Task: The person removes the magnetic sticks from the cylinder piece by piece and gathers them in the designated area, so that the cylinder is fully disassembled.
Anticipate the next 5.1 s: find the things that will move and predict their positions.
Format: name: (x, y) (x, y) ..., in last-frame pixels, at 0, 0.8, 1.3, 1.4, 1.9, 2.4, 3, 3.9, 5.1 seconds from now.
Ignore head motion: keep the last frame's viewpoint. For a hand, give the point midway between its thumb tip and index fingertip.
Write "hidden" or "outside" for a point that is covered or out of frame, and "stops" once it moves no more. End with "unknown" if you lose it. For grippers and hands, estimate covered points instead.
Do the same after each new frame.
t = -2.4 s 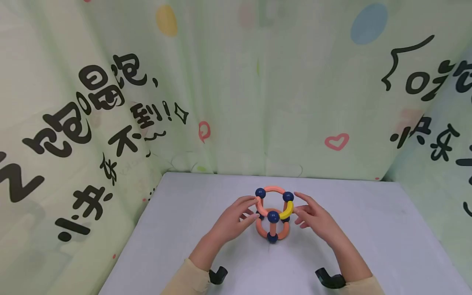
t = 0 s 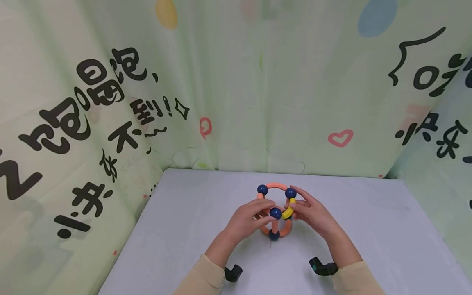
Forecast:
yellow curved magnetic stick: (290, 210) (291, 210) (291, 209) (291, 210) (291, 209) (288, 213) (283, 218) (272, 218) (270, 218)
dark blue magnetic ball: (291, 193) (291, 193) (290, 194) (290, 194) (289, 194) (291, 197) (290, 204) (283, 209) (282, 210)
left hand: (280, 210) (279, 226) (283, 232) (283, 231) (284, 231) (280, 233) (272, 231) (262, 220) (261, 219)
right hand: (295, 193) (295, 193) (295, 191) (295, 191) (294, 192) (295, 194) (292, 197) (288, 201) (290, 196)

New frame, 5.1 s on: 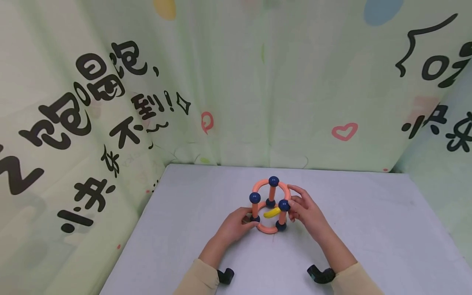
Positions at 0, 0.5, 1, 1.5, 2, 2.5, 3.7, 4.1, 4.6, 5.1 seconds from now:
yellow curved magnetic stick: (272, 213) (268, 213) (264, 212) (264, 212) (264, 212) (264, 212) (238, 211) stops
left hand: (263, 214) (262, 213) (259, 209) (268, 211) (278, 210) (278, 210) (249, 208) stops

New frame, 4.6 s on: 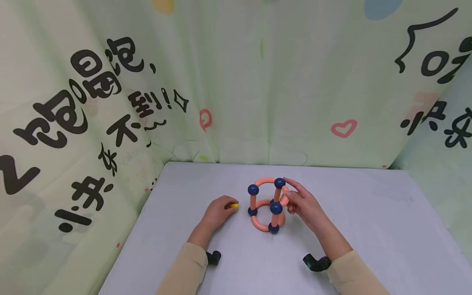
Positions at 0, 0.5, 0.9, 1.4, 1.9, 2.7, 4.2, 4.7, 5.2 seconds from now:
left hand: (244, 204) (244, 204) (244, 204) (249, 198) (257, 186) (263, 191) (284, 208) stops

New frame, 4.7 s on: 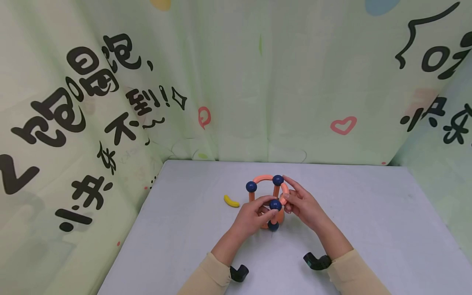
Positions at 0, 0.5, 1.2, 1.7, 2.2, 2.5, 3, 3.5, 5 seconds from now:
dark blue magnetic ball: (275, 205) (276, 205) (275, 205) (275, 205) (275, 205) (276, 205) (275, 205) (275, 205) (230, 195)
left hand: (283, 204) (283, 204) (281, 204) (282, 204) (283, 204) (282, 204) (282, 204) (282, 204) (238, 194)
right hand: (288, 184) (287, 185) (288, 183) (288, 183) (290, 192) (287, 208) (277, 217) stops

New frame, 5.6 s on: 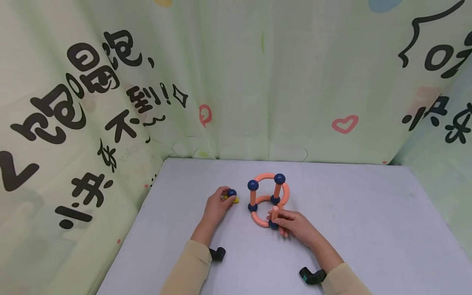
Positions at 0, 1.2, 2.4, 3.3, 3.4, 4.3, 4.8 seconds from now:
dark blue magnetic ball: (232, 194) (229, 191) (242, 198) (238, 200) stops
left hand: (240, 192) (236, 189) (252, 200) (282, 209) (282, 209) stops

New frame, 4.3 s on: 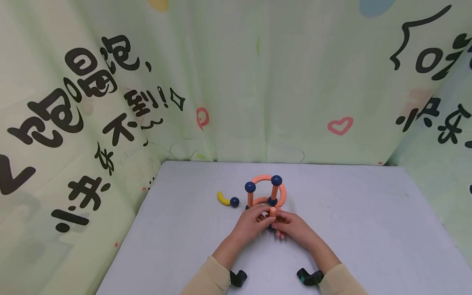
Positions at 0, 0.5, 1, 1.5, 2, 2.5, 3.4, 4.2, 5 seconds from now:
yellow curved magnetic stick: (223, 200) (223, 200) (223, 200) (223, 200) (223, 200) (223, 200) (223, 200) (218, 197) (214, 194)
dark blue magnetic ball: (235, 202) (235, 202) (235, 202) (235, 202) (235, 202) (235, 202) (235, 202) (230, 196) (226, 193)
pink straight magnetic stick: (273, 216) (273, 215) (272, 214) (271, 212) (261, 212) (242, 211) (237, 214) (234, 211) (232, 209)
left hand: (281, 213) (282, 213) (281, 212) (280, 209) (269, 208) (250, 206) (246, 205) (245, 202) (243, 199)

